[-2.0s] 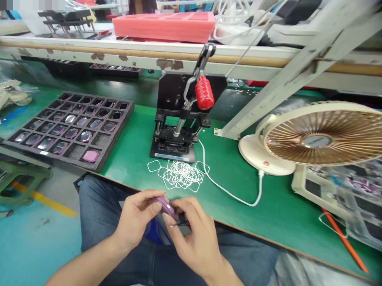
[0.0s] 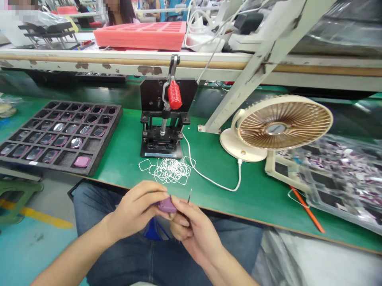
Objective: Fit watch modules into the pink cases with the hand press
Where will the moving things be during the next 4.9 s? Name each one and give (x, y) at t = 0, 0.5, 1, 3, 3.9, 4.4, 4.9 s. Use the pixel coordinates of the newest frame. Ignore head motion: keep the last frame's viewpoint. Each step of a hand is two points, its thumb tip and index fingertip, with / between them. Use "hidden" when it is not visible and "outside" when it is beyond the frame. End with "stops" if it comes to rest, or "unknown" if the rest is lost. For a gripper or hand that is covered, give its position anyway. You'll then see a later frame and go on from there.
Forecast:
pink-cased watch: (167, 206) (156, 161) (146, 150) hidden hidden hidden hidden
black tweezers: (189, 199) (217, 124) (228, 63) (194, 25) hidden hidden (193, 197)
left hand: (159, 205)/(172, 196) (156, 161)/(161, 157) (146, 150)/(150, 148) (166, 150)/(168, 140) (82, 137)/(77, 134) (88, 138)/(85, 135) (116, 169)/(122, 161)
right hand: (172, 195)/(174, 213) (184, 125)/(190, 98) (199, 54)/(193, 63) (162, 23)/(164, 38) unknown

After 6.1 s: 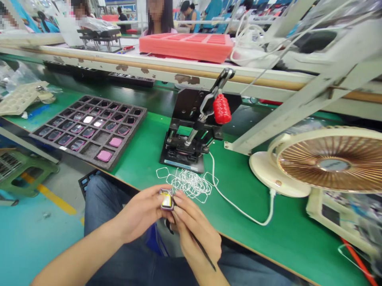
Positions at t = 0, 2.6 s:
watch module with yellow-edged battery: (167, 200) (192, 214)
black tweezers: (196, 241) outside
left hand: (169, 195)/(174, 187) (191, 205)/(192, 195)
right hand: (176, 214)/(172, 210) outside

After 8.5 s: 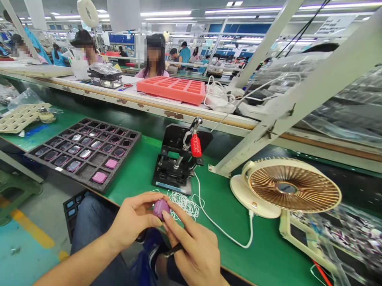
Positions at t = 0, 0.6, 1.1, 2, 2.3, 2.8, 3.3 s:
pink watch case: (161, 210) (158, 207) (162, 204) (164, 206) (155, 215) (171, 192) (133, 202)
black tweezers: (174, 250) (169, 232) (167, 220) (179, 211) (183, 218) (209, 156) hidden
red-handled press lever: (196, 145) (196, 145) (196, 145) (196, 145) (196, 145) (197, 142) (199, 98)
left hand: (164, 225)/(161, 197) (160, 204)/(160, 195) (163, 203)/(165, 201) (161, 200)/(168, 201) (154, 210)/(163, 209) (176, 193)/(177, 193) (135, 203)/(137, 197)
right hand: (171, 226)/(163, 213) (160, 217)/(160, 208) (164, 212)/(164, 215) (170, 201)/(167, 216) (174, 206)/(175, 225) (195, 136)/(194, 123) (177, 182)/(171, 175)

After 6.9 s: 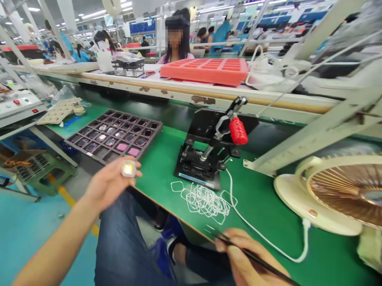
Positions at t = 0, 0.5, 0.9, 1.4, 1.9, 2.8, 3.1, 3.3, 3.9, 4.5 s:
watch module with yellow-edged battery: (128, 168) (180, 221) (181, 223) (181, 222) (186, 219) (195, 200) (198, 208) (197, 209) (198, 215) (197, 220)
black tweezers: hidden (220, 263) (221, 265) (222, 274) (225, 280) (246, 228) (215, 224) (214, 226) (216, 257) (213, 253)
left hand: (122, 164)/(130, 158) (188, 220)/(189, 209) (191, 224)/(191, 211) (190, 224)/(192, 211) (192, 216)/(193, 206) (198, 196)/(197, 188) (198, 203)/(201, 194) (195, 203)/(200, 194) (197, 212)/(201, 200) (195, 223)/(200, 208)

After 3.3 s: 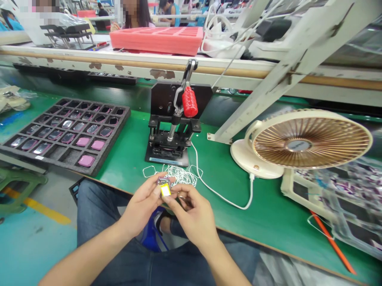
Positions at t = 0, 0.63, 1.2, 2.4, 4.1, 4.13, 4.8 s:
watch module with yellow-edged battery: (165, 189) (165, 195) (164, 199) (165, 197) (187, 220) (190, 222) (178, 268)
pink watch case: hidden hidden hidden hidden (196, 220) (197, 224) (184, 280)
black tweezers: (181, 200) (181, 229) (178, 226) (188, 210) (312, 263) (316, 265) outside
left hand: (162, 184)/(167, 173) (163, 193)/(167, 179) (161, 203)/(166, 187) (164, 197)/(163, 185) (195, 221)/(195, 216) (196, 225)/(196, 217) (179, 274)/(183, 238)
right hand: (166, 195)/(170, 191) (174, 203)/(168, 198) (166, 208)/(164, 201) (168, 204)/(172, 202) unknown

